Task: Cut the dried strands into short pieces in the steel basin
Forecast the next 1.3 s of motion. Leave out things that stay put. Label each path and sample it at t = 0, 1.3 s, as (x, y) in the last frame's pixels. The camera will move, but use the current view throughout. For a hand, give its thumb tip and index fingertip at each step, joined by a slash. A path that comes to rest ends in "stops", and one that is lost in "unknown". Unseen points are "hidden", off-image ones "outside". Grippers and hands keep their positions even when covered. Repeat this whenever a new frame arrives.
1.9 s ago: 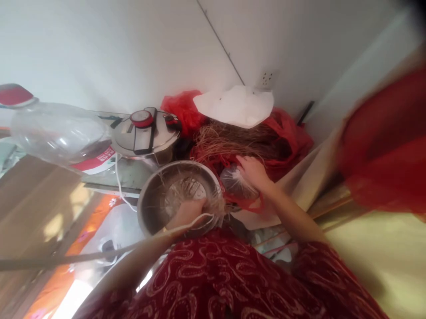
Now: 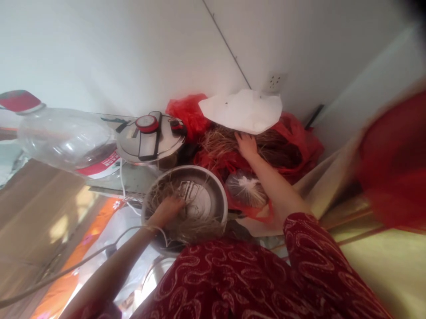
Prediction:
round steel basin: (185, 207) (176, 208)
left hand: (180, 205)/(183, 205) (199, 174)/(200, 173)
right hand: (237, 145)/(235, 133) (238, 164)/(236, 155)

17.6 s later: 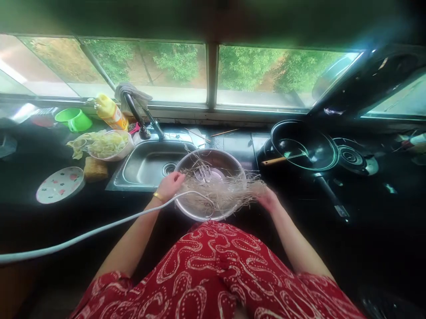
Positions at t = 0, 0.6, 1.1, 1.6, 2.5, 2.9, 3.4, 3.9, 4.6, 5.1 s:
bundle of dried noodle strands: (220, 192) (206, 181) stops
silver kitchen scissors: (202, 173) (202, 173) (202, 173) (204, 164) (192, 131) (199, 158) (206, 183) (219, 182) (212, 187) (227, 192)
left hand: (186, 177)/(182, 182) (198, 151)/(193, 145) (201, 155)/(204, 150) (201, 157)/(205, 154) (196, 153)/(200, 152) (213, 156)/(216, 152) (221, 171)/(225, 171) (211, 148)/(212, 150) (183, 98)/(183, 102) (208, 132)/(203, 136)
right hand: (260, 185)/(252, 186) (219, 170)/(218, 170) (216, 165)/(217, 165) (213, 164)/(214, 163) (226, 141)/(230, 145) (223, 181)/(224, 180) (213, 200)/(214, 187) (221, 196)/(224, 185) (211, 196)/(213, 189) (224, 201)/(222, 197)

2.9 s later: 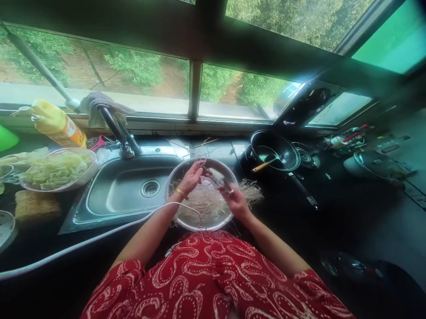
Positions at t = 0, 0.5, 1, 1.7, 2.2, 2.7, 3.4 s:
bundle of dried noodle strands: (210, 202) (210, 202) (210, 202) (210, 202) (210, 202) (205, 194) (194, 195)
silver kitchen scissors: (216, 178) (215, 200) (228, 197) (214, 202) (234, 205) (251, 215) (234, 204)
left hand: (204, 169)/(206, 164) (214, 183)/(217, 182) (196, 159)/(197, 161) (180, 114)/(179, 118) (200, 146)/(196, 151) (211, 184)/(209, 183) (194, 172)/(191, 174)
right hand: (221, 193)/(221, 192) (212, 214)/(209, 200) (220, 209)/(218, 196) (206, 210)/(206, 202) (222, 213)/(218, 209) (238, 221)/(236, 221) (219, 210)/(221, 208)

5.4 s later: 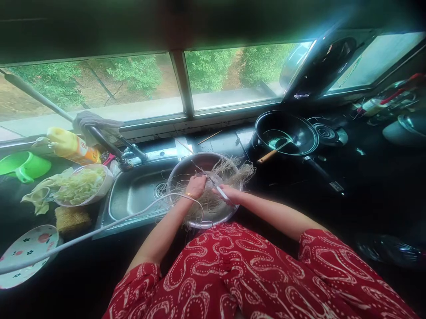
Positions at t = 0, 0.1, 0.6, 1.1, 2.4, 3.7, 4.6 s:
silver kitchen scissors: (215, 184) (217, 185) (222, 193) (209, 197) (228, 205) (208, 197) (207, 193)
left hand: (203, 182)/(205, 182) (202, 182)/(204, 181) (193, 169)/(193, 160) (175, 147)/(176, 148) (153, 111)/(157, 114) (172, 168)/(171, 171) (176, 168)/(174, 170)
right hand: (210, 190)/(217, 193) (210, 192)/(218, 193) (223, 202)/(223, 197) (209, 202)/(207, 190) (228, 218)/(228, 208) (196, 195)/(201, 197) (196, 189)/(201, 195)

